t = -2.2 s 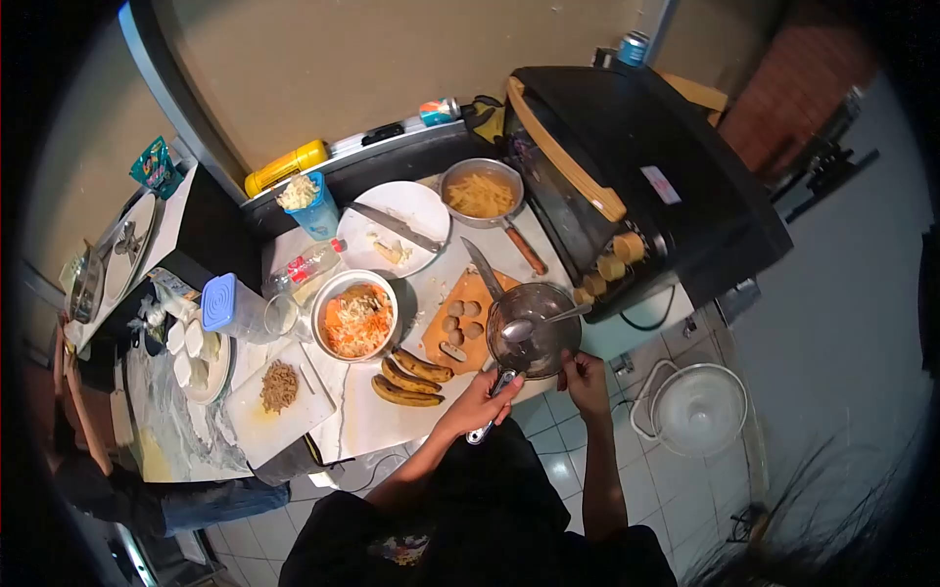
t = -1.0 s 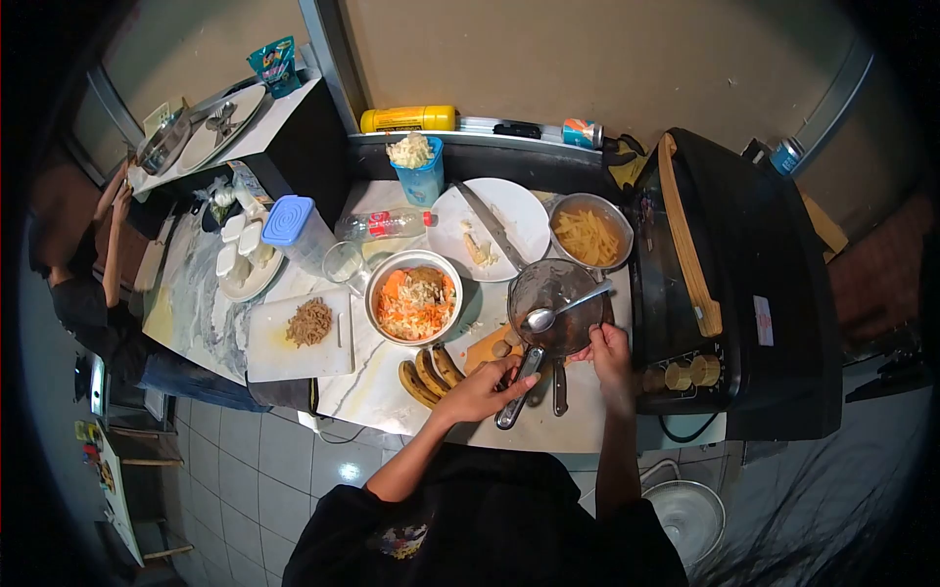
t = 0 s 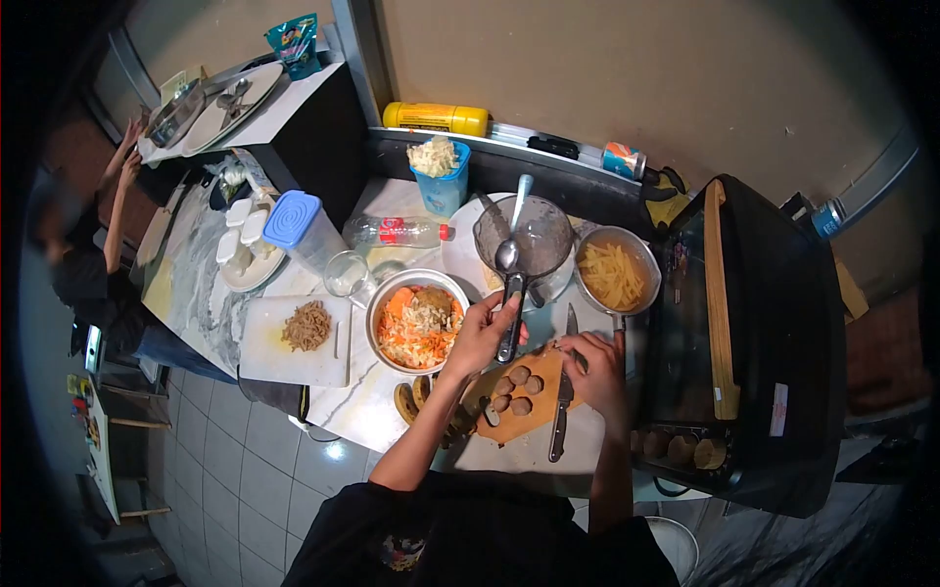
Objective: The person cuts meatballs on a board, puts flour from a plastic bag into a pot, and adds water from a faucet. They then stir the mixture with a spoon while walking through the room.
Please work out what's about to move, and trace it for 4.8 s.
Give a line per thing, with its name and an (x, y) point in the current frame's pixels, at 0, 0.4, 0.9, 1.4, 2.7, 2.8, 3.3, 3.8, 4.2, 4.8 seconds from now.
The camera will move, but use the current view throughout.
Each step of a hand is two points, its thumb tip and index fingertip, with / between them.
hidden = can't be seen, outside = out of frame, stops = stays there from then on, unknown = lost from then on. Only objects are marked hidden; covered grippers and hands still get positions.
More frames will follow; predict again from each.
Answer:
small metal pot with black handle: (523, 242) (523, 233) (537, 223) (530, 234) (536, 271) (543, 286) (549, 323) (583, 349) (603, 353) (609, 332)
metal spoon: (513, 235) (517, 232) (532, 222) (525, 232) (533, 270) (539, 283) (543, 317) (580, 346) (597, 350) (611, 332)
kitchen knife with dark handle: (564, 393) (564, 393) (564, 393) (564, 393) (564, 393) (564, 393) (596, 398) (610, 448) (633, 453) (633, 448)
left hand: (517, 300)/(524, 307) (522, 285)/(528, 295) (533, 272)/(536, 285) (525, 282)/(531, 294) (527, 333)/(533, 337) (531, 347)/(537, 353) (530, 385)/(535, 390) (557, 405)/(557, 415) (576, 406)/(574, 415) (594, 383)/(590, 393)
right hand: (563, 347)/(568, 337) (572, 359)/(571, 358) (564, 352)/(562, 352) (538, 315)/(549, 299) (574, 396)/(582, 405) (556, 416)/(573, 422) (568, 435)/(575, 438) (577, 488)/(584, 498) (593, 484)/(597, 495) (592, 480)/(597, 490)

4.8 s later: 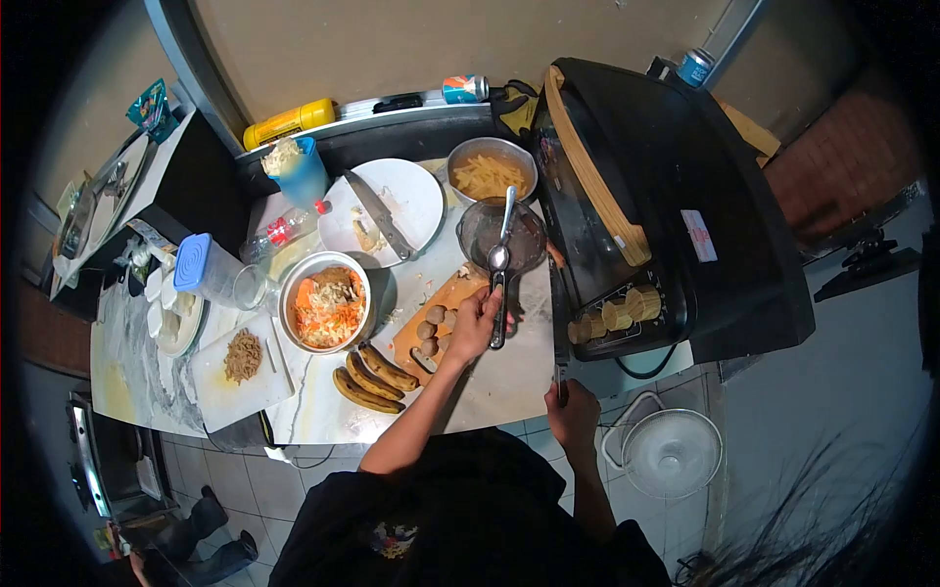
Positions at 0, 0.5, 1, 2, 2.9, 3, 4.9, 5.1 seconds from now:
kitchen knife with dark handle: (560, 330) (560, 329) (543, 325) (518, 326) (472, 298) (471, 297) (451, 295) (451, 295)
left hand: (501, 290)/(506, 302) (510, 286)/(514, 299) (510, 306)/(506, 306) (481, 340)/(480, 309) (471, 355)/(463, 338) (472, 350)/(464, 334) (425, 351)/(431, 325) (367, 397)/(395, 363)
right hand: (552, 387)/(562, 395) (548, 389)/(557, 397) (538, 390)/(547, 395) (521, 393)/(533, 397) (491, 355)/(503, 355) (488, 352)/(499, 351) (476, 316)/(468, 298) (475, 330)/(462, 302)

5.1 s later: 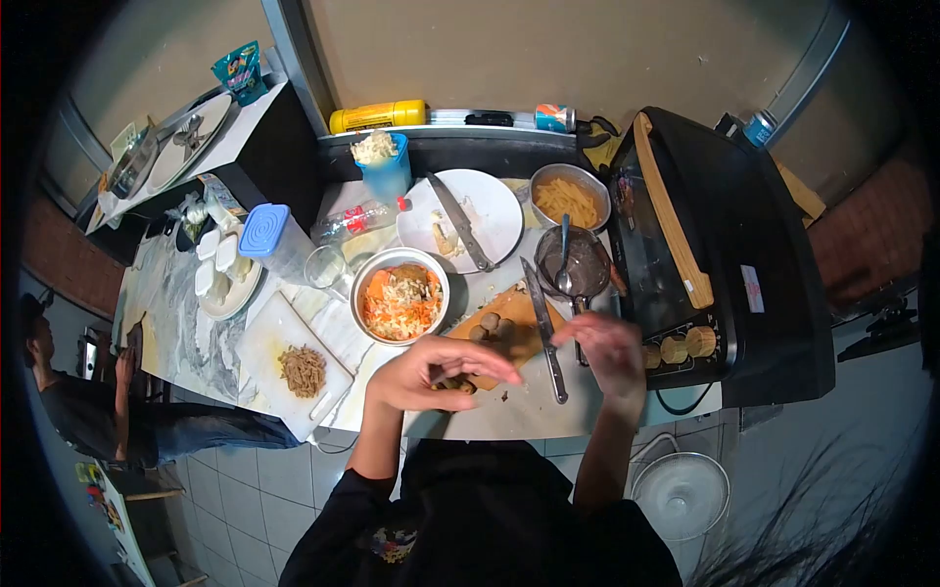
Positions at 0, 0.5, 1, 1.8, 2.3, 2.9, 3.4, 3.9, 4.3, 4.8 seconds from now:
clear plastic bag of flour: hidden hidden hidden hidden hidden (112, 233) (392, 313) (552, 333) (561, 302) (576, 322)
left hand: (476, 392)/(507, 364) (409, 339)/(431, 303) (366, 271)/(377, 251) (195, 205)/(191, 206) (189, 205)/(187, 202) (125, 220)/(114, 223) (335, 292)/(322, 248) (521, 311)/(501, 260) (505, 284)/(538, 285) (553, 327)/(563, 312)
right hand: (564, 345)/(556, 319) (516, 314)/(511, 296) (448, 274)/(443, 261) (417, 246)/(412, 242) (440, 245)/(433, 244) (453, 276)/(446, 273) (438, 336)/(432, 285) (558, 343)/(550, 312) (563, 288)/(549, 288) (587, 300)/(569, 314)

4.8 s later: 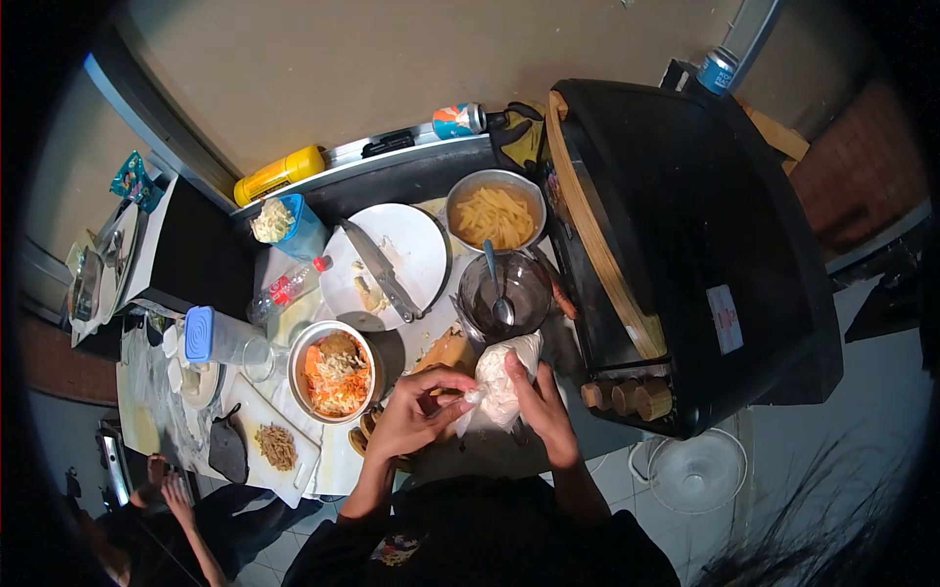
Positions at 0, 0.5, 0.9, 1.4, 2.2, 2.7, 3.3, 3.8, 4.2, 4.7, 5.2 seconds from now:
clear plastic bag of flour: (501, 384) (490, 415) (477, 465) (472, 477) (467, 465) (474, 459) (483, 449) (481, 449) (482, 433) stops
left hand: (467, 404)/(476, 386) (485, 440)/(488, 427) (476, 451)/(480, 435) (468, 476)/(478, 459) (463, 460)/(460, 439) (466, 470)/(475, 445) (478, 453)/(475, 430) (482, 459)/(483, 439) (478, 446)/(475, 428) (476, 441)/(470, 428) (480, 449)/(471, 438)
right hand: (512, 355)/(503, 363) (510, 418)/(509, 383) (490, 454)/(490, 431) (495, 463)/(497, 449) (481, 461)/(481, 449) (489, 448)/(489, 438) (494, 438)/(495, 434) (501, 435)/(507, 434) (493, 437)/(501, 432) (481, 442)/(489, 442) (490, 432)/(488, 432)

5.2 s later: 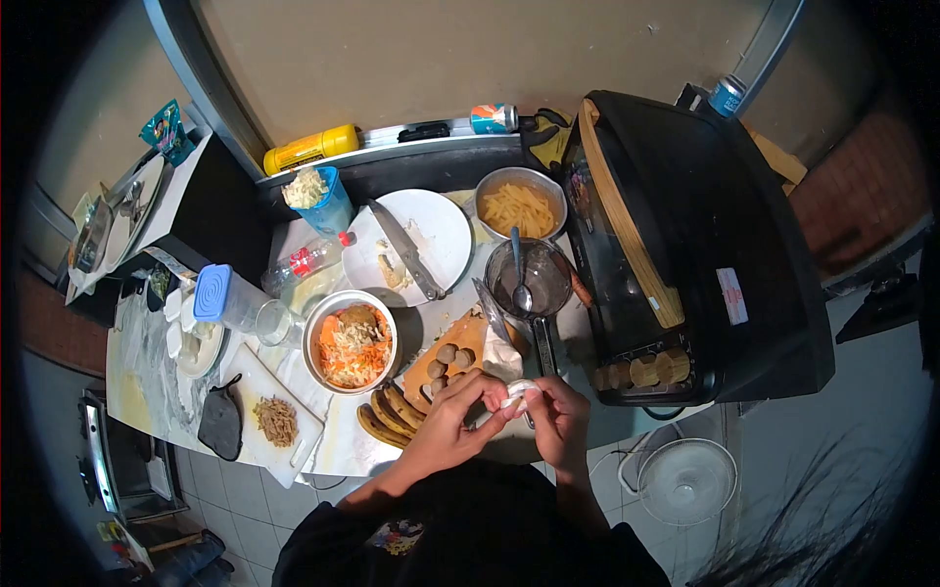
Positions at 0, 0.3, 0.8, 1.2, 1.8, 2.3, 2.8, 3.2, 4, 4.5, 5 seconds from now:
clear plastic bag of flour: (511, 393) (519, 392) (519, 374) (503, 365) (499, 362) (492, 376) (510, 361) (522, 337) (540, 318) (551, 313) (583, 317)
left hand: (512, 410)/(504, 398) (510, 411)/(500, 404) (496, 374)/(487, 348) (496, 381)/(488, 328) (505, 393)/(495, 348) (502, 385)/(492, 368) (508, 358)/(505, 353) (510, 327)/(507, 337) (522, 347)/(527, 327) (536, 354)/(545, 350) (524, 353)/(536, 345)
right hand: (523, 392)/(520, 394) (534, 373)/(535, 372) (537, 322)/(555, 339) (526, 325)/(546, 341) (514, 317)/(535, 336) (515, 294)/(526, 310) (560, 320)/(565, 281) (533, 361)/(533, 348) (597, 374)/(582, 341) (567, 366)/(565, 338) (594, 349)/(624, 336)

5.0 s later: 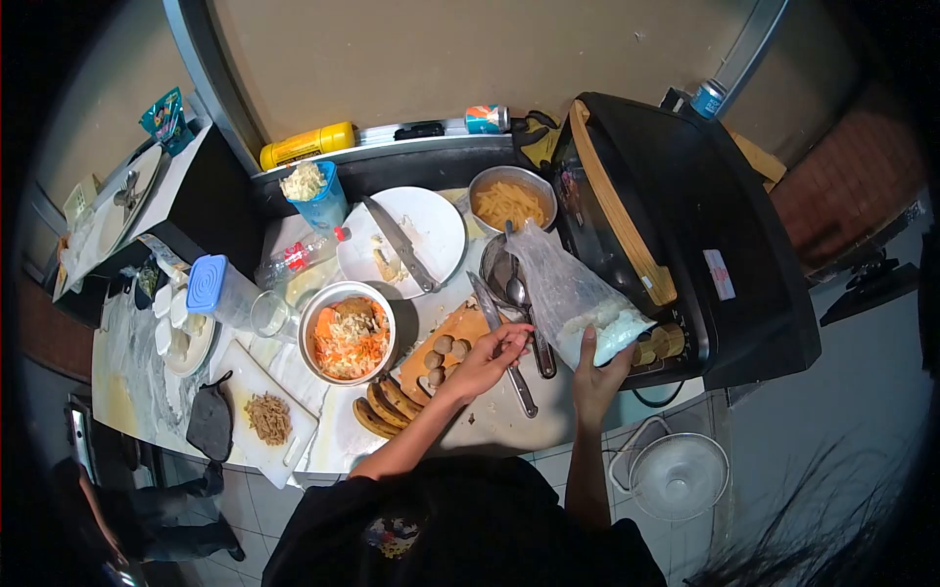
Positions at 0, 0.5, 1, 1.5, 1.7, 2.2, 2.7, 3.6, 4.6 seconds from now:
clear plastic bag of flour: (579, 301) (579, 290) (573, 281) (566, 265) (563, 259) (559, 254) (562, 251) (572, 250) (603, 272)
left hand: (523, 337)/(533, 331) (516, 312)/(526, 307) (497, 240)/(504, 237) (530, 266)/(538, 240) (525, 261)/(525, 250) (515, 253)/(514, 248) (514, 247)/(514, 245) (508, 240)/(505, 231) (502, 221)/(506, 215)
right hand: (591, 330)/(618, 318) (591, 306)/(614, 299) (591, 286)/(615, 277) (584, 256)/(607, 246) (578, 248)/(603, 233) (577, 237)/(603, 231) (586, 238)/(612, 233) (601, 241)/(622, 238) (626, 280)/(642, 281)

